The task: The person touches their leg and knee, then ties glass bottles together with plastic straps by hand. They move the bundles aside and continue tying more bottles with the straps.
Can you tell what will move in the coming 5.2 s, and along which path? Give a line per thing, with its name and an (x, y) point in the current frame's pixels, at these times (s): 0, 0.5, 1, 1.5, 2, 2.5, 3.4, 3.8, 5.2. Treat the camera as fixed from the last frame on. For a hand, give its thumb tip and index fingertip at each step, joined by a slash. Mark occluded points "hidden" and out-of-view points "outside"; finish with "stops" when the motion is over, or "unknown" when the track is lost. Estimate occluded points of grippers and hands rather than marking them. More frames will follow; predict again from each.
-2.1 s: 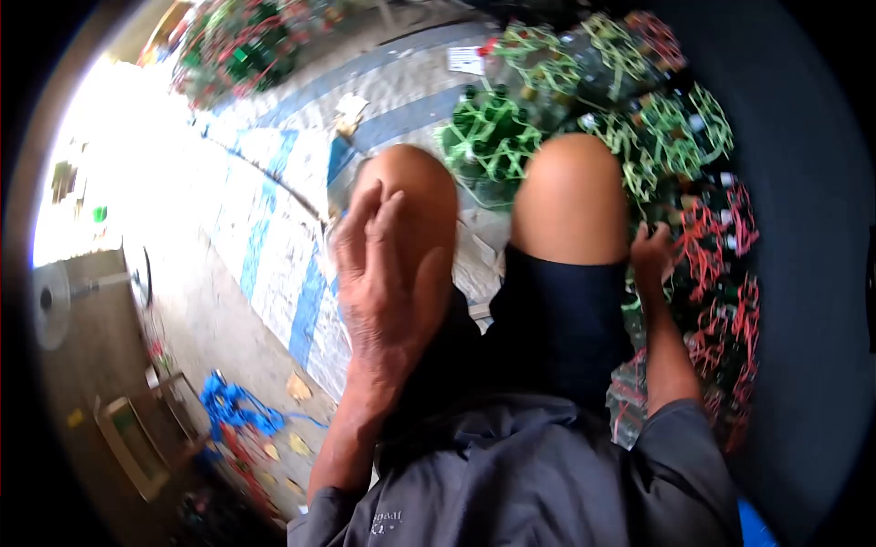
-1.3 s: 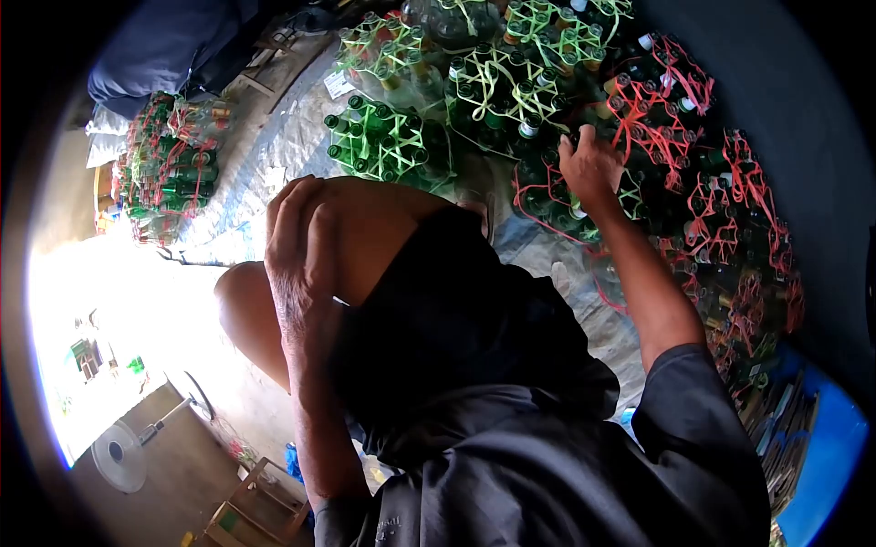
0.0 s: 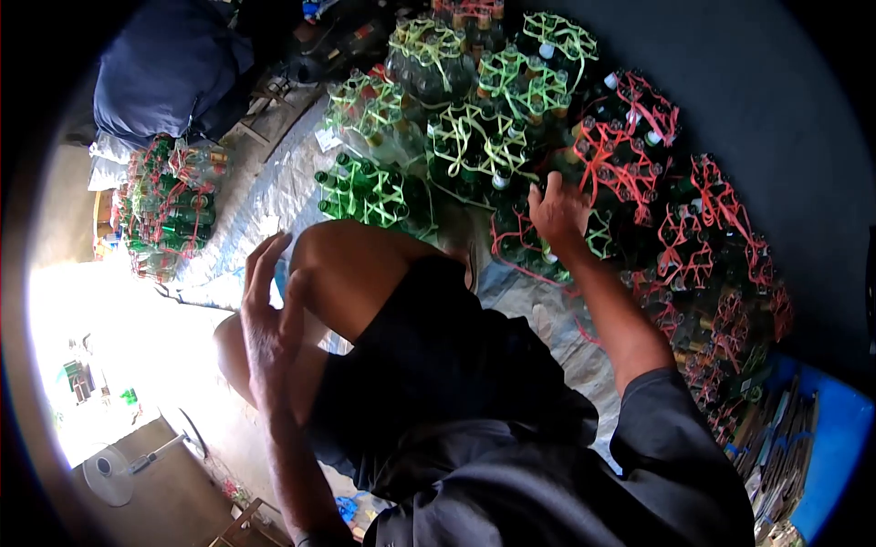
left hand: (299, 272)/(288, 240) (260, 284)/(254, 265) (257, 265)/(261, 257) (261, 263)/(262, 255) (265, 262)/(267, 255) (270, 261)/(271, 253) (272, 259)/(273, 261) (271, 265)/(273, 262) (275, 262)/(276, 255)

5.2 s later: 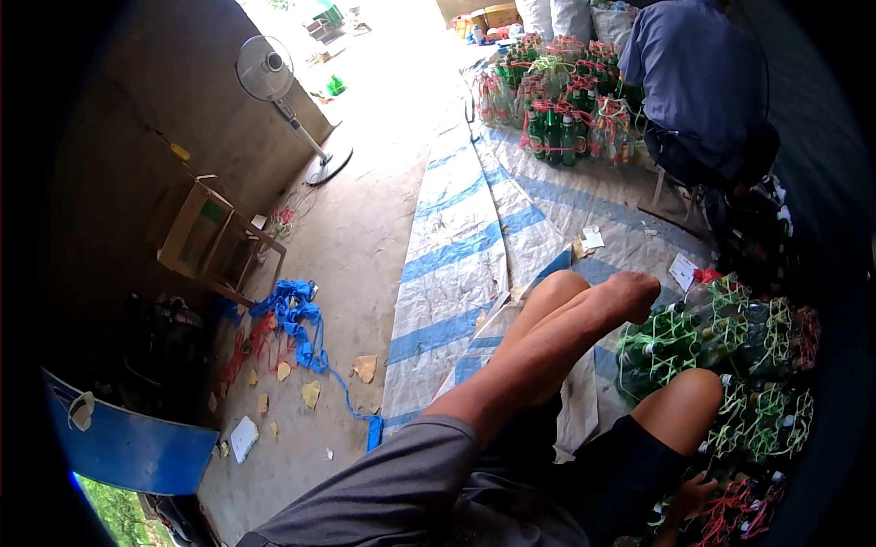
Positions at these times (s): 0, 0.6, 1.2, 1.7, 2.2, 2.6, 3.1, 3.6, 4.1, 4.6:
left hand: (636, 312)/(638, 308) (638, 311)/(637, 309) (641, 316)/(643, 309) (641, 313)/(638, 312) (641, 313)/(641, 310) (614, 332)/(617, 328) (641, 312)/(638, 311) (618, 324)/(615, 322) (617, 328)/(613, 325) (640, 318)/(637, 315)

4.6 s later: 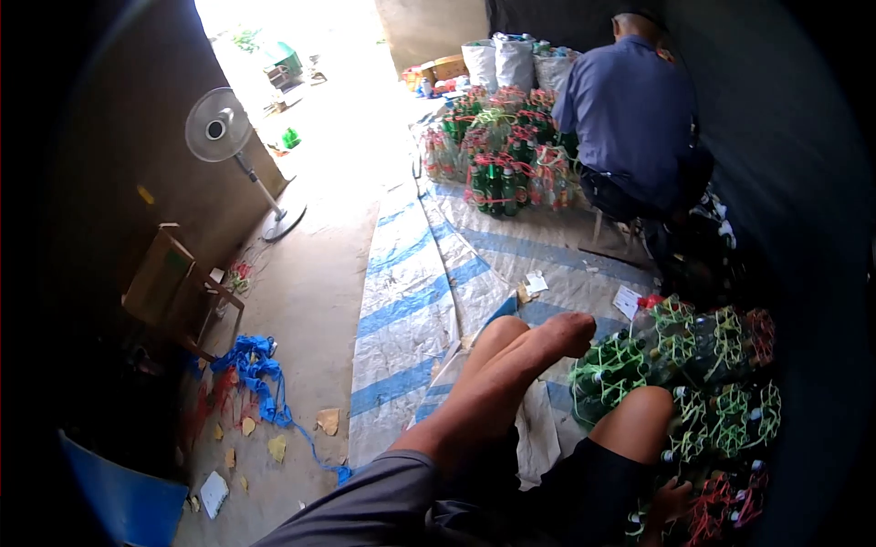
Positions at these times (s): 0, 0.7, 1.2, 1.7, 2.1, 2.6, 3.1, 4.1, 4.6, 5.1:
left hand: (583, 349)/(579, 347) (582, 345)/(586, 340) (585, 346)/(586, 341) (570, 341)/(572, 343) (566, 342)/(572, 341) (582, 343)/(583, 339) stops

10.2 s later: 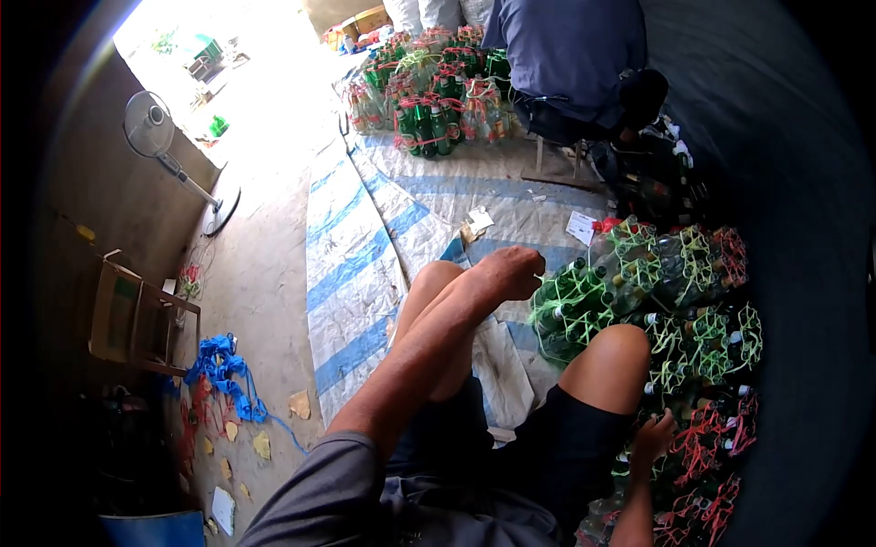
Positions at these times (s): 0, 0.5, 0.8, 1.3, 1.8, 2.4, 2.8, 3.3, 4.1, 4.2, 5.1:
left hand: (528, 282)/(534, 276) (528, 281)/(535, 275) (529, 282)/(535, 275) (529, 283)/(535, 275) (528, 283)/(535, 274) (528, 283)/(535, 274) (528, 282)/(535, 274) (527, 283)/(532, 275) (525, 282)/(530, 275) (525, 282)/(530, 275) (509, 280)/(515, 280)

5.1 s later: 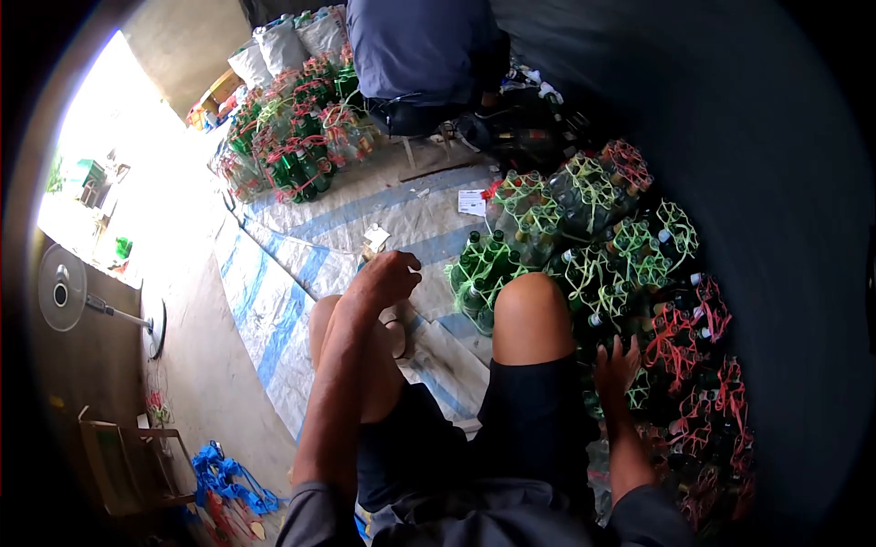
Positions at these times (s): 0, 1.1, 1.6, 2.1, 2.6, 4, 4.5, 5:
left hand: (407, 282)/(412, 280) (497, 327)/(504, 314) (452, 299)/(463, 294) (428, 287)/(449, 294) (452, 304)/(451, 294) (457, 313)/(458, 291) (455, 308)/(457, 291) (464, 287)/(473, 285)

